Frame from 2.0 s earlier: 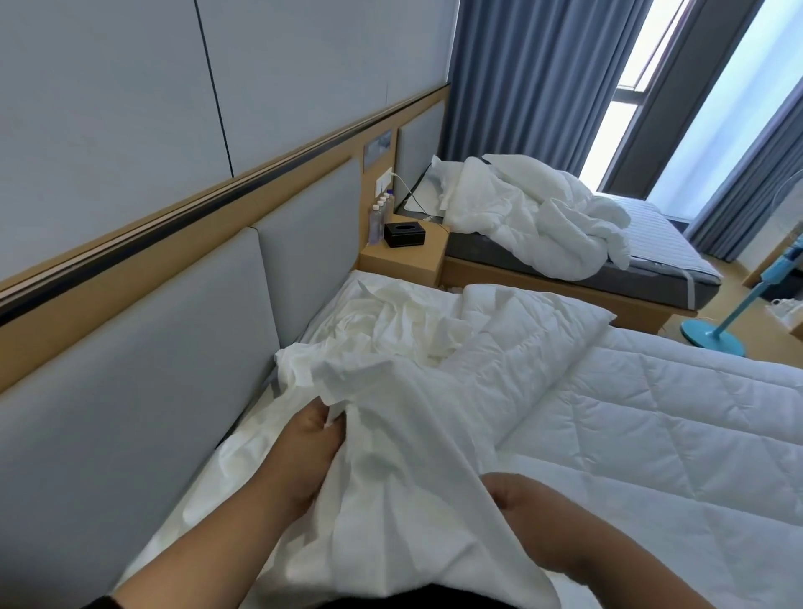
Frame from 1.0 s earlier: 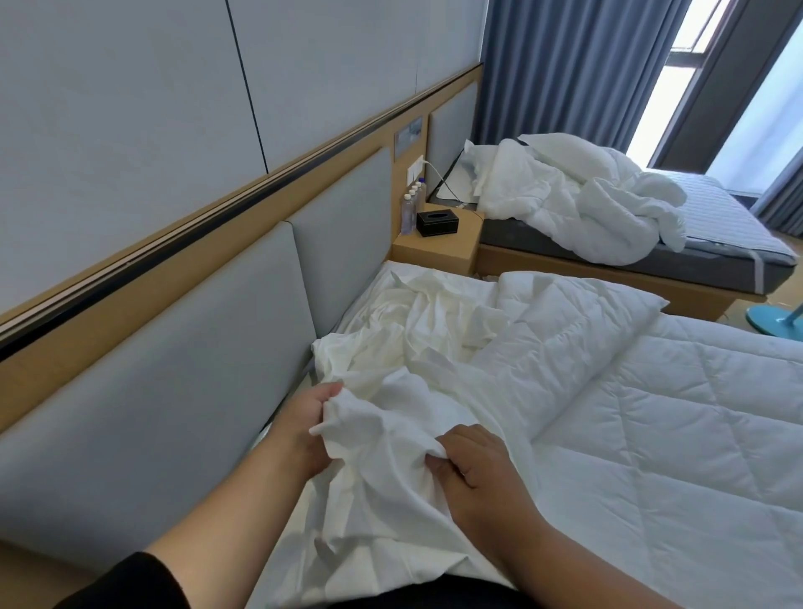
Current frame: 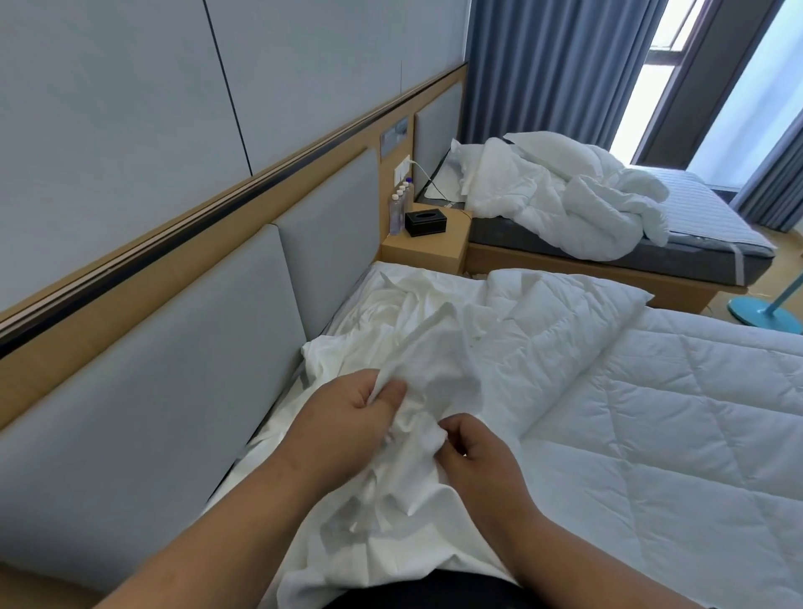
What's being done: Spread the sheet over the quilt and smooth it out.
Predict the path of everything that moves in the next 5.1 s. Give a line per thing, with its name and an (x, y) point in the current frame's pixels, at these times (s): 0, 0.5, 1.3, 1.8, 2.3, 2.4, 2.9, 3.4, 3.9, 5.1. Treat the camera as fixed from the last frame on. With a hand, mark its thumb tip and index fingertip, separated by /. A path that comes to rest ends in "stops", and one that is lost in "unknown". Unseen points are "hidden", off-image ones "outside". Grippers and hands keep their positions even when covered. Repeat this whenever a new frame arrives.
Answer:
white bed sheet: (401, 439) (393, 431) (388, 424) (384, 430) (380, 434) (377, 434) (381, 416) (370, 454) (340, 432) (413, 432)
left hand: (408, 373)/(387, 415) (368, 397)/(370, 392) (340, 375)/(352, 391) unknown
right hand: (433, 437)/(430, 442) (444, 423)/(455, 446) (448, 482)/(476, 502) unknown

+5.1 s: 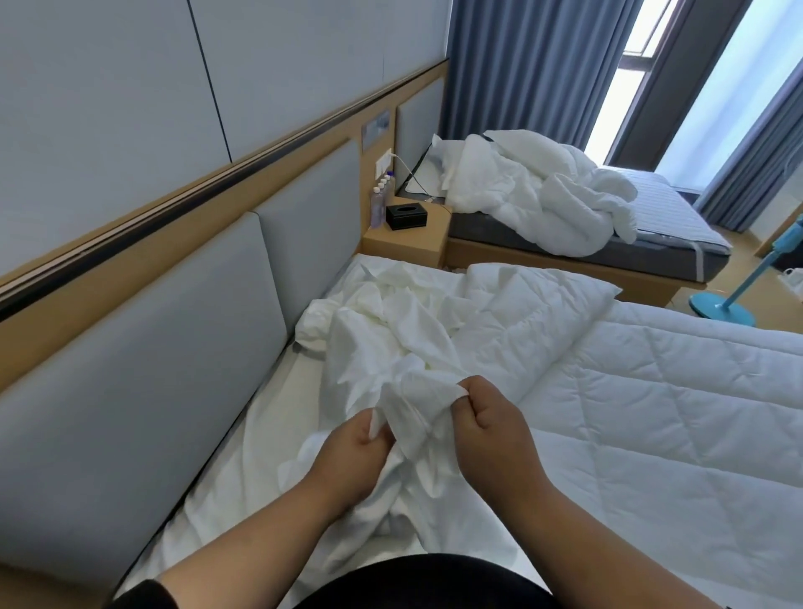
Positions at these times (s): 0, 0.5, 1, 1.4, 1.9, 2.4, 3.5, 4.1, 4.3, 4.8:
white bed sheet: (395, 408) (401, 404) (387, 398) (369, 395) (373, 398) (383, 401) (362, 413) (391, 400) (385, 400) (385, 396)
left hand: (396, 413)/(399, 438) (399, 380)/(390, 405) (380, 381)/(358, 420) (355, 400)/(353, 429) (363, 412)/(368, 414) (361, 361)/(366, 397) (339, 433)/(343, 438) (336, 368)/(352, 387) (336, 343)/(356, 356) (387, 384)/(400, 397)
right hand: (461, 396)/(451, 412) (423, 426)/(425, 430) (401, 412)/(396, 425) (403, 363)/(405, 377) (412, 385)/(405, 405) (428, 432)/(411, 468) (416, 379)/(415, 374) (490, 339)/(485, 363) (449, 452)/(451, 477) (400, 398)/(412, 413)

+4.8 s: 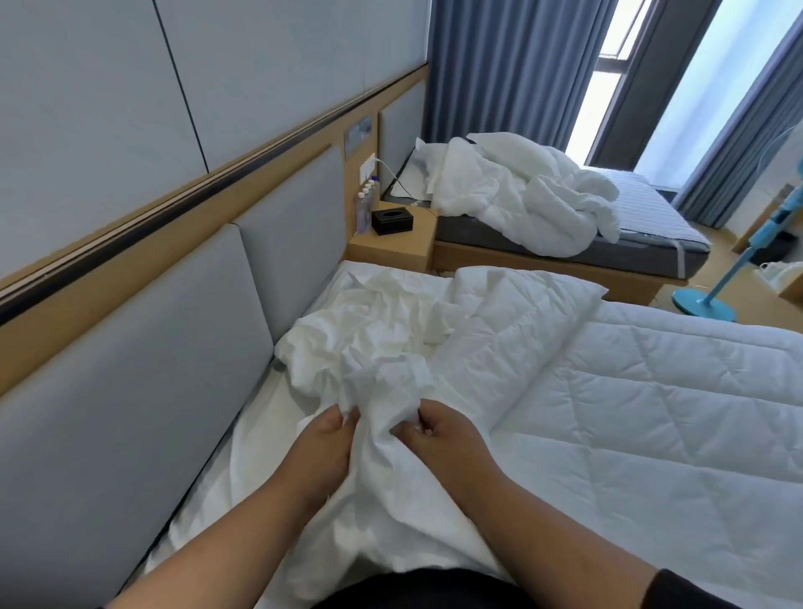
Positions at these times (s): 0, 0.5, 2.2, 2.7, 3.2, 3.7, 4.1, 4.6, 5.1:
white bed sheet: (374, 421) (369, 430) (382, 426) (361, 436) (370, 430) (389, 426) (375, 432) (325, 447) (344, 433)
left hand: (375, 408)/(389, 420) (354, 388)/(345, 428) (381, 366)/(388, 405) (329, 528)/(323, 554) (354, 415)/(375, 419) (368, 382)/(388, 397) (348, 434)/(356, 448) (122, 288)/(179, 322) (321, 498)/(335, 499)
right hand: (390, 422)/(403, 437) (402, 386)/(406, 406) (396, 439)/(403, 443) (436, 387)/(434, 375) (423, 398)/(426, 422) (453, 457)/(446, 468) (404, 440)/(419, 446) (392, 417)/(385, 427) (398, 413)/(396, 417)

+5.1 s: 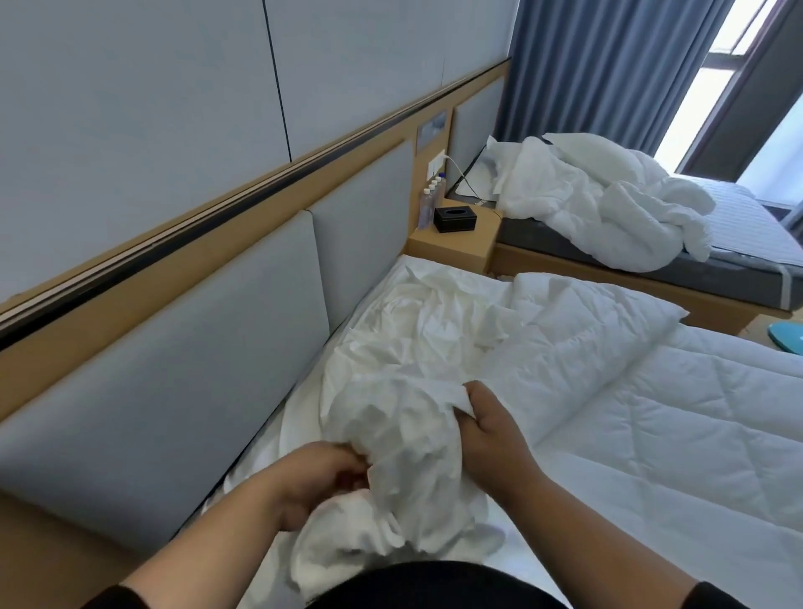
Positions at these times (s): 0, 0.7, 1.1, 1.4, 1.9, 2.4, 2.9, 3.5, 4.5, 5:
white bed sheet: (395, 421) (400, 423) (412, 409) (412, 413) (424, 415) (425, 425) (434, 417) (441, 425) (427, 418) (432, 416)
left hand: (368, 478)/(380, 483) (350, 395)/(362, 389) (453, 321)/(477, 304) (380, 384)/(365, 408) (426, 450)/(416, 470) (402, 390)/(396, 420) (423, 400)/(396, 428) (426, 411)/(443, 426) (419, 434)/(417, 423) (407, 408)/(415, 427)
right hand: (450, 410)/(448, 414) (441, 471)/(443, 472) (437, 459)/(436, 461) (454, 440)/(456, 458) (469, 411)/(456, 418) (495, 451)/(518, 433) (486, 434)/(485, 455) (462, 454)/(468, 450) (464, 388)/(465, 406) (501, 392)/(495, 394)

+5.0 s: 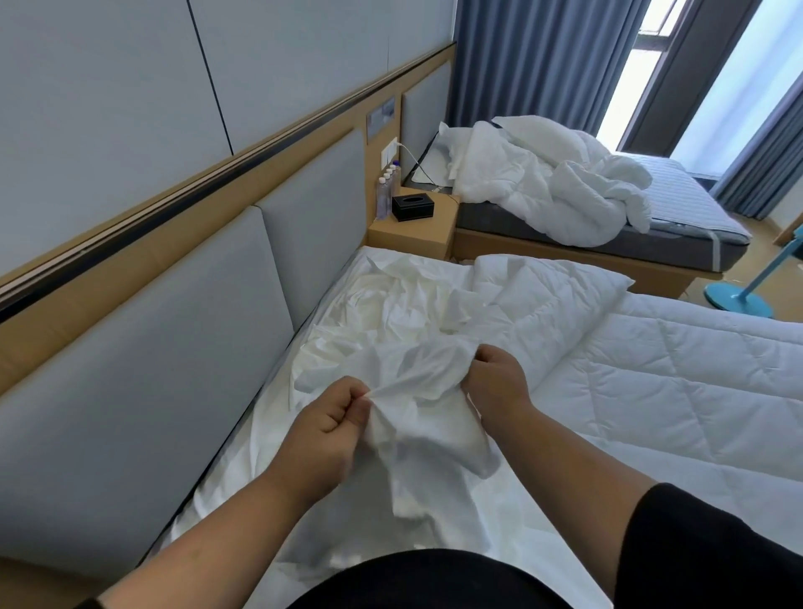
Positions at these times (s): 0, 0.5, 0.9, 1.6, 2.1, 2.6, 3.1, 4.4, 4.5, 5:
white bed sheet: (395, 402) (374, 409) (397, 398) (400, 404) (389, 402) (388, 403) (378, 393) (393, 402) stops
left hand: (368, 396)/(377, 414) (372, 473)/(369, 483) (388, 396)/(373, 414) (401, 431)/(408, 440) (394, 446)/(413, 446) (365, 418)/(366, 417) (436, 452)/(445, 477) (376, 407)/(387, 391) (367, 408)/(376, 390) (405, 420)/(403, 373)
right hand: (462, 371)/(457, 374) (436, 389)/(425, 390) (444, 374)/(438, 390) (400, 421)/(405, 393) (435, 392)/(424, 380) (403, 435)/(397, 435) (445, 332)/(455, 362) (466, 373)/(481, 361) (455, 391)/(464, 383) (421, 445)/(403, 435)

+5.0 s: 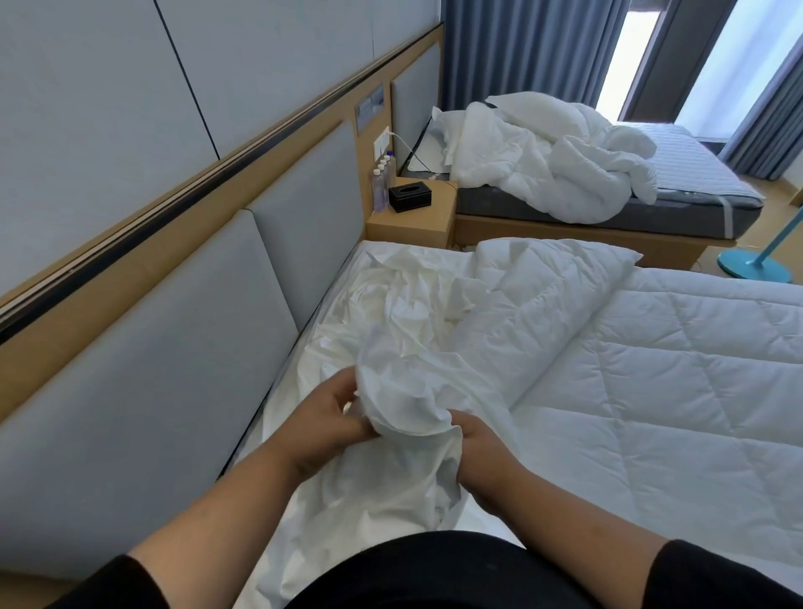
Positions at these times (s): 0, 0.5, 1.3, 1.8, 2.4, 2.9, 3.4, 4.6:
white bed sheet: (391, 402) (415, 405) (440, 405) (396, 379) (383, 389) (387, 403) (391, 404) (360, 405)
left hand: (401, 420)/(398, 371) (440, 377)/(447, 363) (453, 381)/(429, 391) (363, 369)/(367, 390) (360, 411)/(384, 403) (349, 416)/(378, 410) (380, 417)/(381, 433) (391, 432)/(392, 431)
right hand: (422, 443)/(403, 433) (455, 422)/(444, 419) (490, 415)/(496, 436) (462, 395)/(467, 417) (420, 428)/(411, 420) (475, 435)/(499, 451) (410, 447)/(400, 435) (398, 413)/(382, 405)

